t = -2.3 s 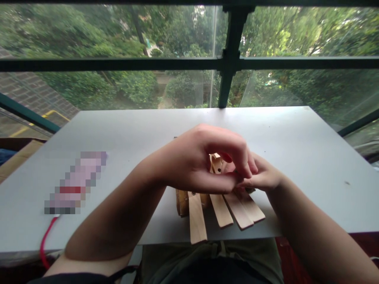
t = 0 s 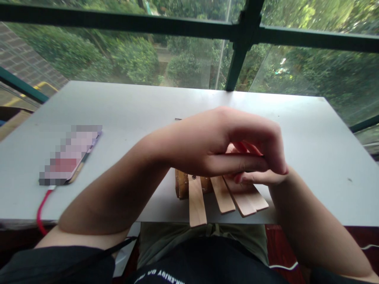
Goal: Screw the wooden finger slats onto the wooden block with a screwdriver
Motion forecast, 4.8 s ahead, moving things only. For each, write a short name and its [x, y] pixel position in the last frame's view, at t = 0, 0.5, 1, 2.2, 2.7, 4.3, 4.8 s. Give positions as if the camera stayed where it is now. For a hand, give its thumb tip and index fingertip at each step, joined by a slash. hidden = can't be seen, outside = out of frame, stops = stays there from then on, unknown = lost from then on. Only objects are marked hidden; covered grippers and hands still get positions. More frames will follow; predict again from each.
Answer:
black screwdriver: hidden [258, 164] [260, 154] [256, 162] [260, 154] [256, 157] [248, 149]
left hand: [255, 168]/[280, 181] [265, 168]/[276, 188] [275, 167]/[279, 166] [268, 155]/[274, 160] [272, 167]/[282, 167] [239, 154]/[281, 171] [262, 168]/[269, 168]

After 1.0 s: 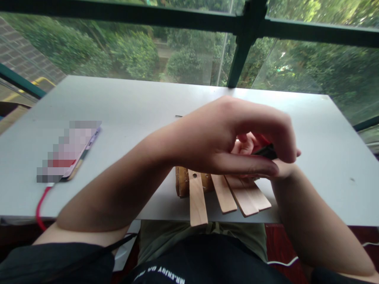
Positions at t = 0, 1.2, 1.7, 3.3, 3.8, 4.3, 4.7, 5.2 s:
black screwdriver: [264, 153] [259, 161] [265, 153] [259, 156] [252, 148] [263, 157] [255, 159] [263, 150]
left hand: [281, 167]/[285, 166] [273, 154]/[279, 159] [277, 167]/[287, 166] [243, 153]/[288, 171] [267, 167]/[275, 167] [274, 165]/[286, 165] [261, 148]/[282, 164] [285, 167]/[273, 154]
right hand: [243, 179]/[240, 158] [242, 173]/[228, 145] unknown

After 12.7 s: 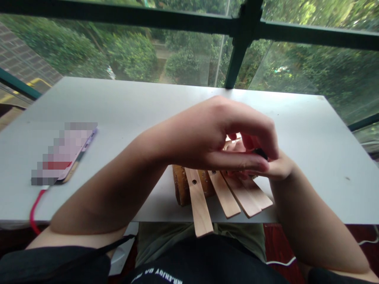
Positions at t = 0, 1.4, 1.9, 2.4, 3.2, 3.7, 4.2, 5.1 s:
black screwdriver: [259, 154] [255, 156] [252, 159] [261, 158] [255, 160] [256, 154] [254, 163] [258, 160]
left hand: [270, 163]/[274, 165] [261, 166]/[266, 172] [275, 177]/[272, 189] [277, 173]/[273, 162] [263, 172]/[274, 171] [267, 167]/[268, 168] [233, 138]/[248, 138] [217, 142]/[215, 146]

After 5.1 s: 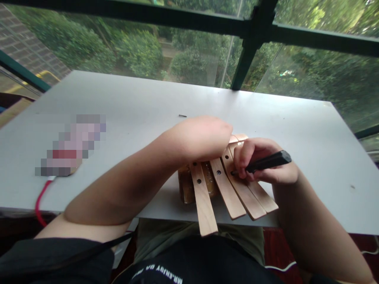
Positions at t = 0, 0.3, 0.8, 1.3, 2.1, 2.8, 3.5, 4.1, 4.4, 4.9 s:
black screwdriver: [266, 163] [260, 162] [261, 162] [263, 164] [256, 177] [255, 153] [259, 161] [256, 149] [264, 151] [267, 155]
left hand: [223, 143]/[220, 147] [225, 143]/[221, 146] [222, 144]/[220, 146] [223, 145]/[222, 147] [221, 146]/[226, 147] [226, 145]/[226, 146] [226, 146]/[225, 146] stops
right hand: [254, 182]/[247, 169] [256, 178]/[242, 172] [243, 181]/[251, 166] [247, 185]/[248, 172] [251, 189]/[238, 179] [252, 170]/[238, 164] [242, 180]/[247, 168] [245, 171]/[237, 157] [268, 160]/[242, 149] [265, 166]/[260, 149]

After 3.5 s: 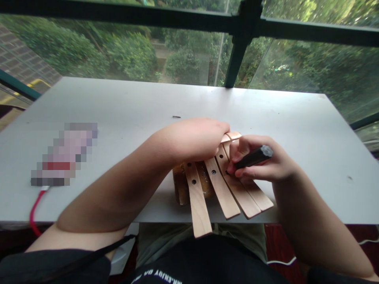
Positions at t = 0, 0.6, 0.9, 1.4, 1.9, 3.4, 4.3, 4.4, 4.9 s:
black screwdriver: [252, 159] [248, 147] [256, 149] [258, 152] [261, 160] [262, 159] [264, 165] stops
left hand: [220, 145]/[220, 145] [223, 147]/[219, 148] [221, 148]/[220, 147] [222, 148]/[220, 146] [220, 147]/[218, 146] [219, 147]/[219, 146] [220, 141]/[218, 142] [222, 141]/[217, 145] [229, 142]/[214, 147]
right hand: [237, 179]/[241, 166] [238, 170]/[230, 156] [259, 157]/[234, 148] [257, 163]/[250, 147] [248, 174]/[259, 161] [255, 177]/[261, 161] [285, 186]/[261, 169] [284, 189]/[261, 168] [282, 194]/[258, 167]

